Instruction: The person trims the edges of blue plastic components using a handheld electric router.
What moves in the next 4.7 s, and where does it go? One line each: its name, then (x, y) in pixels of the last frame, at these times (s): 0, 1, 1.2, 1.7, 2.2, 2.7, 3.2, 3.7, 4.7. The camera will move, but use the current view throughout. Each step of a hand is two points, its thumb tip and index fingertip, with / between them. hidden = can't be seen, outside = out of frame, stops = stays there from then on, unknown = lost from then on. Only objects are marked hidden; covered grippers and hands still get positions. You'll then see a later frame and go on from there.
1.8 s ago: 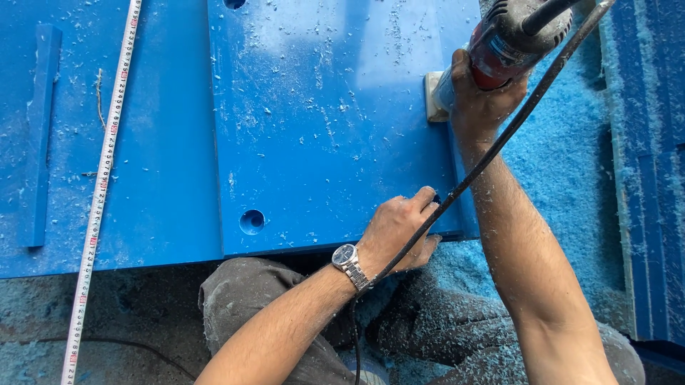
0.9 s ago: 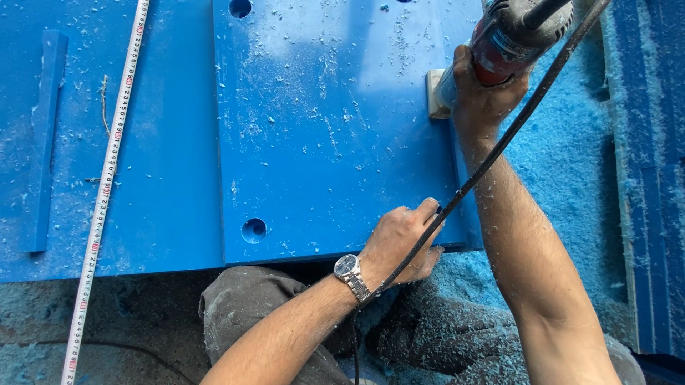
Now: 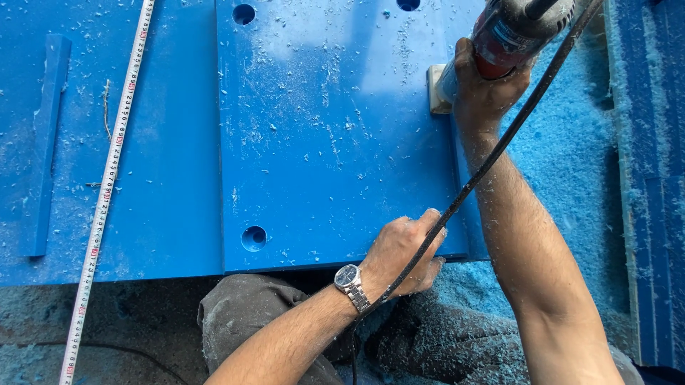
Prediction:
handheld electric router: (501, 43) (502, 26) (503, 24) (502, 16) (500, 11) (501, 14) (515, 99) (507, 22) (509, 9)
blue plastic plate with four holes: (337, 118) (338, 122) (339, 123) (339, 124) (342, 125) (340, 126) (341, 136) (343, 139) (344, 141)
left hand: (435, 261)/(434, 237) (436, 268)/(438, 244) (438, 270)/(438, 246) (439, 271)/(441, 247) (441, 273)/(441, 256) (446, 257)/(439, 252) (447, 281)/(443, 255) (447, 266)/(442, 263) (445, 282)/(448, 264)
right hand: (460, 55)/(500, 36) (461, 38)/(502, 19) (461, 37)/(502, 17) (464, 26)/(508, 4) (466, 21)/outside (463, 27)/(509, 2) (475, 105)/(501, 89) (467, 34)/(501, 15) (471, 19)/outside

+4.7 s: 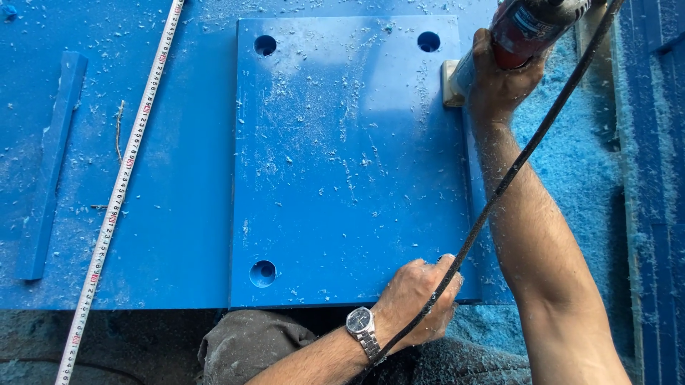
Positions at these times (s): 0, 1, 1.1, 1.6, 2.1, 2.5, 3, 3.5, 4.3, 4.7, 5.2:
handheld electric router: (515, 36) (511, 22) (511, 21) (509, 18) (507, 13) (504, 13) (503, 10) (504, 8) (495, 4) (511, 20) (536, 45)
blue plastic plate with four holes: (350, 156) (351, 159) (350, 159) (352, 161) (352, 162) (353, 164) (353, 168) (354, 170) (355, 174) (357, 176) (357, 187)
left hand: (447, 303)/(451, 283) (449, 310)/(449, 293) (450, 311)/(451, 294) (452, 317)/(452, 293) (450, 313)/(450, 296) (450, 314)/(451, 294) (451, 314)/(453, 298) (451, 318)/(453, 305) (457, 320)/(456, 307) (460, 322)/(458, 311) (461, 338)/(459, 320)
right hand: (478, 44)/(516, 24) (476, 31)/(519, 13) (476, 31)/(520, 10) (475, 29)/(521, 7) (479, 16)/outside (475, 15)/outside (472, 12)/outside (476, 5)/outside outside unknown

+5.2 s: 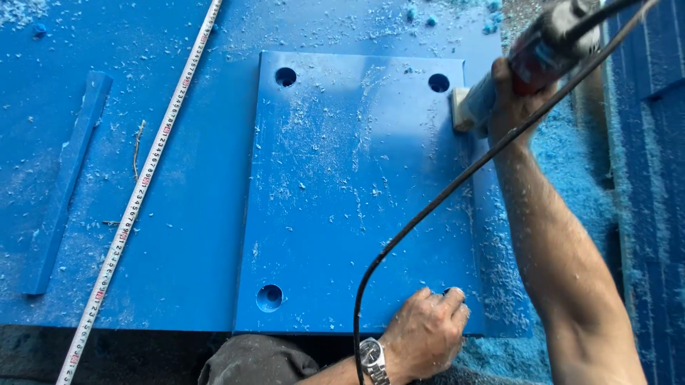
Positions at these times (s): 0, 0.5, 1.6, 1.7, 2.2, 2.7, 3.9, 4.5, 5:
handheld electric router: (531, 64) (599, 220) (586, 217) (584, 209) (589, 176) (591, 159) outside outside (600, 307)
blue plastic plate with four holes: (361, 188) (370, 245) (376, 280) (374, 279) (374, 278) (374, 281) (374, 296) (349, 262) (323, 181)
left hand: (456, 336)/(455, 319) outside (454, 190)/(442, 156) (458, 185)/(445, 152) (458, 183)/(444, 153) (458, 184)/(443, 154) (521, 271)/(497, 221) (463, 348)/(492, 298) (411, 304)/(424, 277)
right hand: (496, 70)/(527, 59) (556, 215)/(591, 202) (540, 212)/(567, 206) (542, 204)/(569, 198) (548, 172)/(579, 165) (549, 159)/(578, 152) outside outside (558, 303)/(627, 287)

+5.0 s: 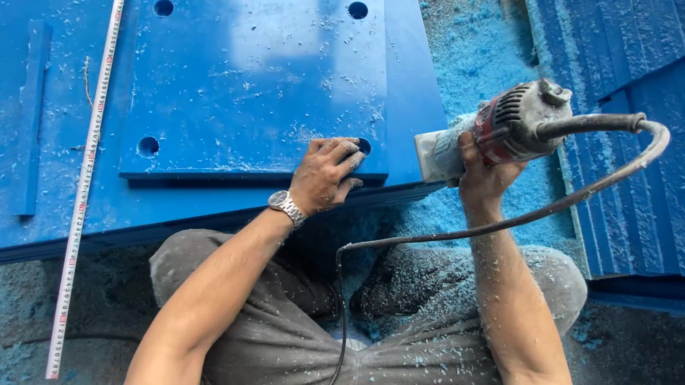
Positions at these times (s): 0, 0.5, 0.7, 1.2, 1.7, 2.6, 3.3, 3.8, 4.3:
handheld electric router: (497, 133) (471, 146) (458, 148) (453, 143) (455, 139) (459, 141) (458, 137) (460, 135) (459, 126)
blue plastic plate with four holes: (257, 77) (276, 73) (274, 69) (283, 64) (279, 65) (275, 70) stops
left hand: (359, 183)/(364, 155) (383, 176)/(386, 135) (379, 186)/(382, 132) (401, 188)/(394, 135) (407, 183)/(399, 136) (398, 183)/(391, 136) (383, 169)/(385, 145) stops
right hand: (465, 137)/(515, 111) (437, 152)/(474, 133) (424, 154)/(457, 137) (419, 149)/(448, 133) (423, 145)/(461, 126) (426, 147)/(467, 131) (425, 144)/(470, 127) (426, 141)/(470, 123) (425, 133)/(468, 115)

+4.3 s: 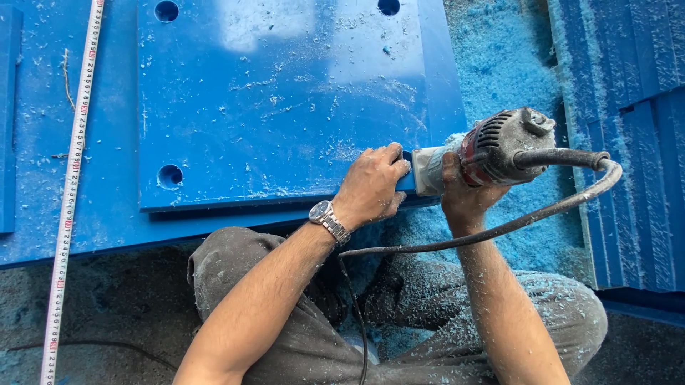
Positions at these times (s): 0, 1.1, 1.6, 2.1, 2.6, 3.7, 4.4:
handheld electric router: (487, 154) (484, 130) (483, 120) (483, 109) (481, 99) (479, 80) (478, 69)
right hand: (448, 158)/(498, 143) (442, 137)/(479, 123) (443, 125)/(476, 112) (442, 114)/(463, 107) (440, 106)/(463, 96) (437, 88)/(469, 74) (437, 79)/(471, 63)

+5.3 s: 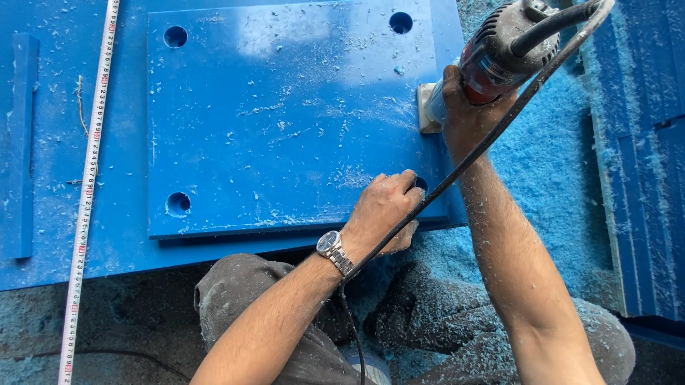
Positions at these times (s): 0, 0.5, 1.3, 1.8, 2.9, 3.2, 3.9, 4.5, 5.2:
handheld electric router: (491, 68) (491, 59) (495, 112) (488, 89) (491, 54) (490, 49) (490, 40) (493, 31) (494, 20)
blue plastic plate with four holes: (292, 111) (291, 112) (290, 117) (289, 122) (292, 121) (291, 121) (292, 124) stops
left hand: (406, 222)/(414, 201) (407, 225)/(415, 199) (409, 226)/(416, 207) (423, 232)/(417, 210) (425, 235)/(420, 216) (425, 237)/(419, 217) (428, 239)/(423, 217) (430, 243)/(425, 219) (433, 245)/(424, 226)
right hand: (448, 80)/(488, 63) (446, 71)/(489, 55) (452, 116)/(475, 108) (446, 94)/(480, 78) (448, 65)/(485, 50) (448, 59)/(484, 44) (447, 49)/(488, 32) (450, 41)/(490, 23) (451, 29)/(493, 9)

